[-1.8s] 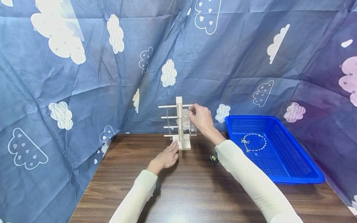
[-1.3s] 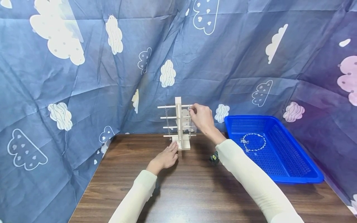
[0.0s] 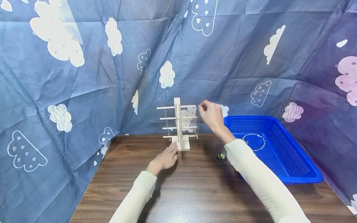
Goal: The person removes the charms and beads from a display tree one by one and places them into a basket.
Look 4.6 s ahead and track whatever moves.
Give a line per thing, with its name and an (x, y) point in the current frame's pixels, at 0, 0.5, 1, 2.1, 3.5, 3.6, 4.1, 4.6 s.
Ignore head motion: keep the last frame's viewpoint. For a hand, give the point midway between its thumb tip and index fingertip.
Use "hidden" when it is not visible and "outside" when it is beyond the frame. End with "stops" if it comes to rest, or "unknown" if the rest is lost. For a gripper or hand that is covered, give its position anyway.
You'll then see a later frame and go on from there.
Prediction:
silver chain necklace with bar pendant: (198, 124) (203, 123) (212, 120) (242, 111) (252, 132) (251, 136) (245, 146) (243, 150)
right hand: (205, 106) (211, 104) (220, 98) (255, 87) (264, 112) (263, 115) (256, 130) (254, 142)

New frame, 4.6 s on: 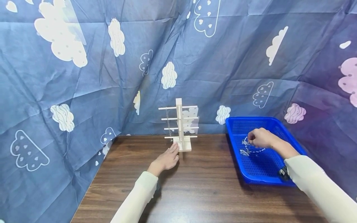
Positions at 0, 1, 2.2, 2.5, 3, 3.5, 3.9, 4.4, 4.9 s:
right hand: (256, 143) (254, 143) (221, 132) (211, 134) (201, 139) (194, 145) (191, 150) stops

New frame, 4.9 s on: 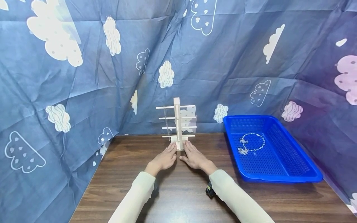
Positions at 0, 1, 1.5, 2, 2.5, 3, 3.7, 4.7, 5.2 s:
dark metal chain necklace: (166, 124) (166, 124) (166, 124) (166, 124) (167, 124) (165, 125) (160, 124) (155, 128) (154, 133)
left hand: (182, 150) (173, 135) (167, 118) (168, 113) (170, 111) (167, 111) (161, 110) (154, 112) (153, 113)

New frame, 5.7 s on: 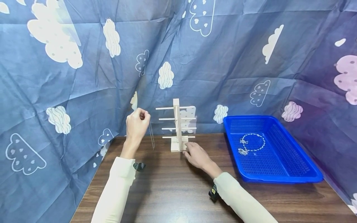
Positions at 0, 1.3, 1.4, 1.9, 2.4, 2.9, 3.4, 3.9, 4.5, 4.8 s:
dark metal chain necklace: (152, 134) (158, 132) (160, 133) (167, 135) (175, 136) (186, 137) (195, 137) (206, 132) (220, 129) (225, 129)
left hand: (152, 114) (158, 112) (159, 112) (167, 114) (177, 115) (190, 115) (200, 112) (214, 106) (231, 103) (236, 104)
right hand: (190, 147) (219, 139) (223, 138) (245, 139) (265, 140) (286, 143) (294, 149) stops

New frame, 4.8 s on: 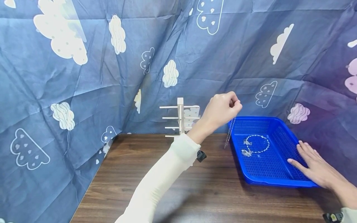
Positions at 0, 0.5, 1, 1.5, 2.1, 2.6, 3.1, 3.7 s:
dark metal chain necklace: (230, 130) (244, 134) (257, 142) (263, 149) (261, 162) (260, 167) (259, 171) (259, 171)
left hand: (243, 104) (258, 107) (274, 114) (280, 125) (277, 142) (276, 151) (274, 151) unknown

